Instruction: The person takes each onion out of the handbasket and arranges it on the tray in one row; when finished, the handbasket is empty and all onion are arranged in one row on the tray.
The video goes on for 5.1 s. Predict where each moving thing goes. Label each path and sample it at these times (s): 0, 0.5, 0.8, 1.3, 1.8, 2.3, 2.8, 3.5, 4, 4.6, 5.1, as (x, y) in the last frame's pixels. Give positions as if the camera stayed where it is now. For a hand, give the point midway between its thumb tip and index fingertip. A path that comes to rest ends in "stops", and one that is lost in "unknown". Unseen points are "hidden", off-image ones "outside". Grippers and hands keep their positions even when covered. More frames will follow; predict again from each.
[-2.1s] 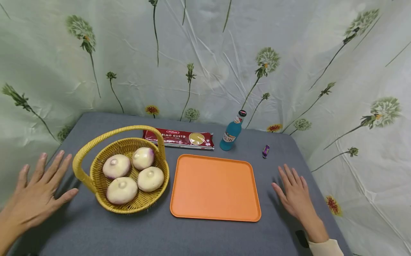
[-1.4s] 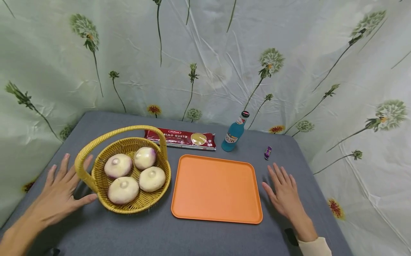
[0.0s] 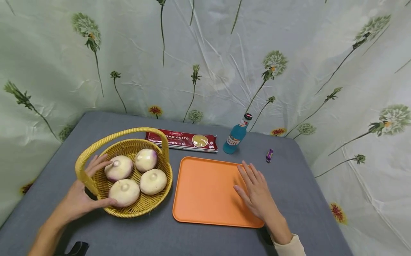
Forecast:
right hand: (235, 178) (224, 174) (217, 172) unknown

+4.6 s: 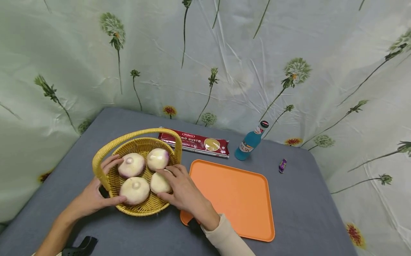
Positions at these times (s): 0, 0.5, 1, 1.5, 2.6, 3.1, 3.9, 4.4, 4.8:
peeled white onion: (162, 183) (162, 183) (164, 180) (167, 179) (200, 179) (214, 182) (231, 188) (240, 191) (247, 192)
right hand: (154, 183) (154, 184) (156, 182) (159, 181) (194, 182) (209, 186) (226, 191) (236, 193) (241, 193)

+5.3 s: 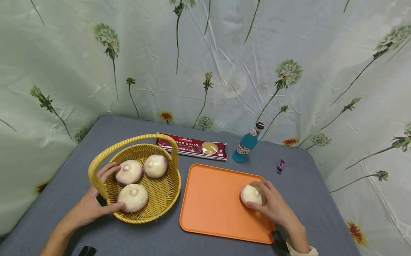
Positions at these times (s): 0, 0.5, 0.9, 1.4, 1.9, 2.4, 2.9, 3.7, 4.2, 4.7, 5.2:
peeled white onion: (252, 196) (258, 197) (261, 198) stops
right hand: (246, 195) (253, 196) (256, 197) (257, 197) (255, 195) (244, 191) (229, 191) (206, 192) (184, 195) (160, 200) (143, 201)

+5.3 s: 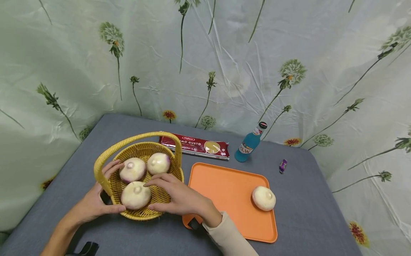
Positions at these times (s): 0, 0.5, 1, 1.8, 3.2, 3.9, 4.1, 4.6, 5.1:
peeled white onion: (136, 195) (136, 195) (136, 195) (136, 196) (138, 197) (150, 189) (156, 189) (166, 187) (177, 186)
right hand: (143, 198) (134, 195) (132, 198) (129, 199) (131, 200) (144, 192) (151, 192) (161, 189) (172, 190)

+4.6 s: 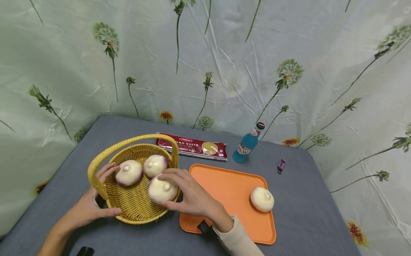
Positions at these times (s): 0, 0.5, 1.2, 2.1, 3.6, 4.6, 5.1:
peeled white onion: (163, 189) (174, 188) (199, 187) (221, 188) (243, 189) (239, 194) (239, 194)
right hand: (157, 192) (169, 193) (195, 190) (217, 190) (238, 190) (235, 195) (235, 195)

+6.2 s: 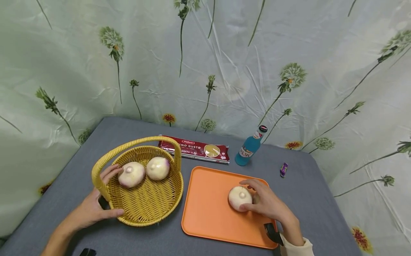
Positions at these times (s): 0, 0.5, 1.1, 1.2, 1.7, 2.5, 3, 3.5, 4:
right hand: (238, 197) (233, 195) (225, 193) (222, 192) (204, 190) (178, 194) (166, 194) (155, 189) (148, 184)

